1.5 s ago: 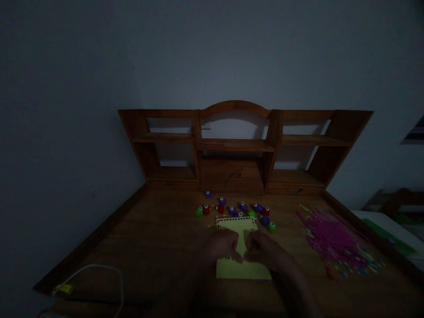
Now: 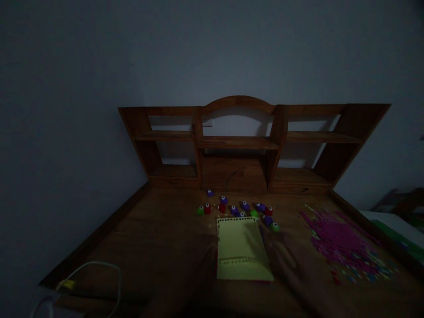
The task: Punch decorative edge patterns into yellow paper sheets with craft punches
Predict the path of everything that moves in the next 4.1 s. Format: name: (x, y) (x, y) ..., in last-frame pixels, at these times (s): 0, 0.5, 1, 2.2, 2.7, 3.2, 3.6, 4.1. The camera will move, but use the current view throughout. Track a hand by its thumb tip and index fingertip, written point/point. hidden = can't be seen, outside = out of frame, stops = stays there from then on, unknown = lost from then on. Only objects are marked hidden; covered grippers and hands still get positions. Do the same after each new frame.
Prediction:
narrow yellow punched paper strip: (241, 261) (246, 257) (244, 264) (247, 258) (250, 259) (250, 261) (248, 260) (244, 262)
left hand: (213, 255)/(220, 241) (234, 294)/(241, 273) (232, 295)/(242, 276) (243, 266)/(245, 258) (248, 263)/(245, 261) (252, 262)/(243, 254) (251, 269)/(244, 251) (250, 270)/(243, 251)
right hand: (277, 251)/(270, 241) (256, 296)/(238, 271) (259, 293)/(247, 272) (257, 261)/(259, 256) (257, 263)/(259, 260) (258, 264)/(259, 253) (263, 265)/(261, 246) (269, 288)/(251, 275)

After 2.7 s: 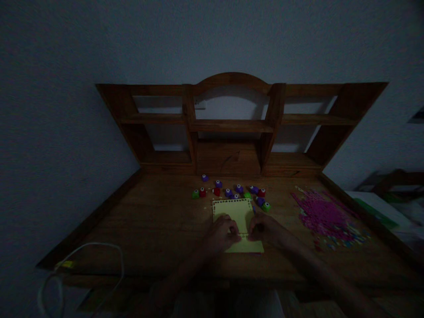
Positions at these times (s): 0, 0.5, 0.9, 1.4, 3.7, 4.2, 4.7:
left hand: (240, 238)/(237, 237) (244, 237)/(236, 232) (243, 243)/(237, 229) (242, 244)/(236, 228) (217, 243)/(222, 230) (222, 242)/(222, 229) (223, 242)/(222, 229)
right hand: (249, 238)/(251, 236) (250, 239)/(251, 229) (254, 239)/(253, 223) (258, 257)/(243, 247) (268, 261)/(254, 244) (263, 260)/(251, 250) (255, 265)/(240, 251)

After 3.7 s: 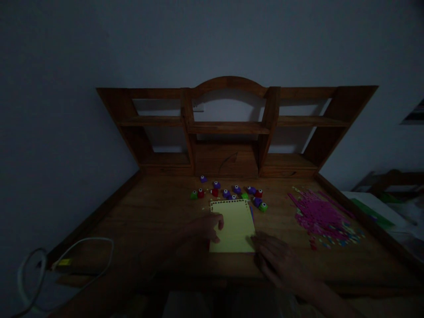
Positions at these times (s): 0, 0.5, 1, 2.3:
right hand: (264, 260)/(250, 244) (258, 258)/(247, 249) (251, 263)/(236, 250) (217, 241)/(215, 235)

